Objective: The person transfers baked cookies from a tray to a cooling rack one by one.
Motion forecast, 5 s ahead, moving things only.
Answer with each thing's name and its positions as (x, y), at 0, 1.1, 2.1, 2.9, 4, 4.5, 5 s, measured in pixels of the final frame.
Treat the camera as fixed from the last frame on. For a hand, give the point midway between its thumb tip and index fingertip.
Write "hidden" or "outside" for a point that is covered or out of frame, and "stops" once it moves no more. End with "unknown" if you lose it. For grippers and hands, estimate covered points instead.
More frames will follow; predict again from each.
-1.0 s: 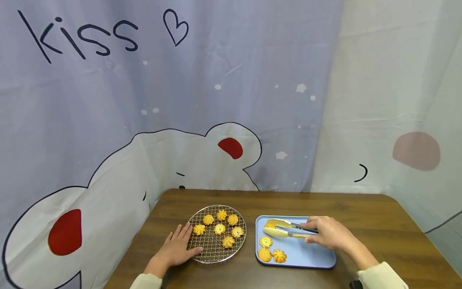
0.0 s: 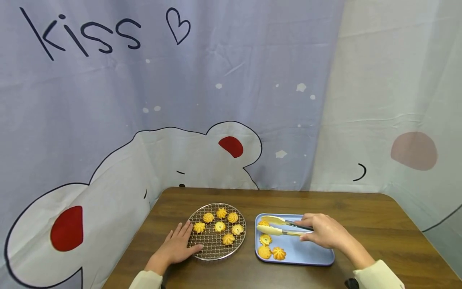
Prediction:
metal tongs with pale yellow tips: (286, 227) (264, 226) (242, 229) (232, 232) (234, 227) (258, 225) (283, 232)
golden ridged cookie: (264, 224) (242, 225) (220, 229) (211, 233) stops
right hand: (292, 229) (271, 228) (249, 229) (238, 231) (241, 227) (265, 226) (290, 232)

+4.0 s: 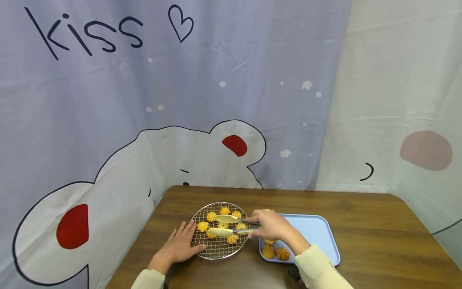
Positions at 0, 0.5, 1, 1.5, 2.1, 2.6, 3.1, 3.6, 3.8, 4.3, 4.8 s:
metal tongs with pale yellow tips: (237, 226) (261, 226) (286, 233) (294, 235) stops
pale yellow cookie with dark center: (270, 242) (270, 242) (270, 242) (270, 242) (270, 242) (270, 242) (270, 242) (270, 242) (270, 242) (269, 234) (269, 232)
right hand: (244, 227) (268, 226) (294, 233) (301, 236) stops

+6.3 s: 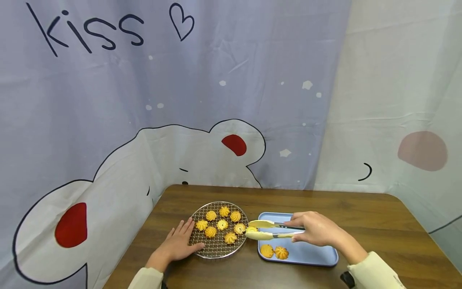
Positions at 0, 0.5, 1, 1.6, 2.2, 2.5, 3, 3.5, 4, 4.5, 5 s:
metal tongs with pale yellow tips: (276, 230) (256, 232) (241, 234) (238, 233) (238, 232) (250, 227) (278, 231) (297, 238) (307, 246) stops
pale yellow cookie with dark center: (251, 230) (232, 234) (219, 237) stops
right hand: (283, 231) (264, 231) (250, 233) (244, 232) (245, 230) (257, 227) (286, 231) (305, 238) (315, 245) stops

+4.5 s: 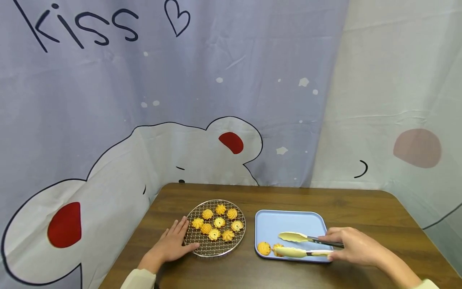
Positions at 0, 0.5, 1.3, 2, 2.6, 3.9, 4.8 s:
metal tongs with pale yellow tips: (309, 246) (306, 246) (305, 246) (296, 238) (267, 234) (218, 230) (228, 226)
golden star-shaped cookie: (278, 250) (278, 250) (279, 245) (270, 237) (241, 235) (195, 235) (197, 238)
right hand: (317, 246) (314, 245) (312, 246) (304, 239) (276, 234) (226, 230) (236, 224)

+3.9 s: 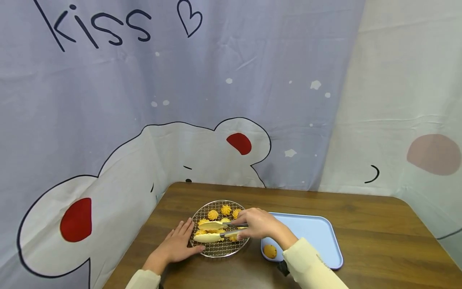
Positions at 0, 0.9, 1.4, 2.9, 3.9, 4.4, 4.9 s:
metal tongs with pale yellow tips: (224, 230) (234, 226) (257, 228) (297, 246) (295, 247) (296, 247) (285, 241)
round golden swirl cookie: (270, 251) (270, 251) (270, 251) (270, 251) (271, 247) (270, 245) (259, 240)
right hand: (231, 230) (242, 225) (264, 227) (306, 246) (303, 247) (304, 248) (294, 242)

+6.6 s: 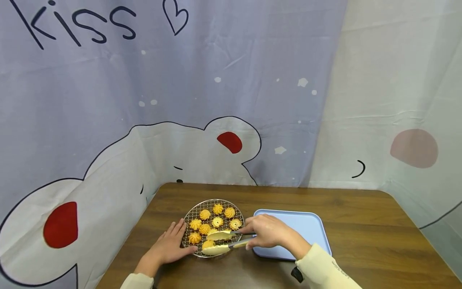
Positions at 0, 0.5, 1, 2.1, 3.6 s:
metal tongs with pale yellow tips: (232, 240) (242, 235) (267, 228) (338, 215) (363, 224)
right hand: (240, 239) (249, 235) (276, 229) (343, 221) (364, 231)

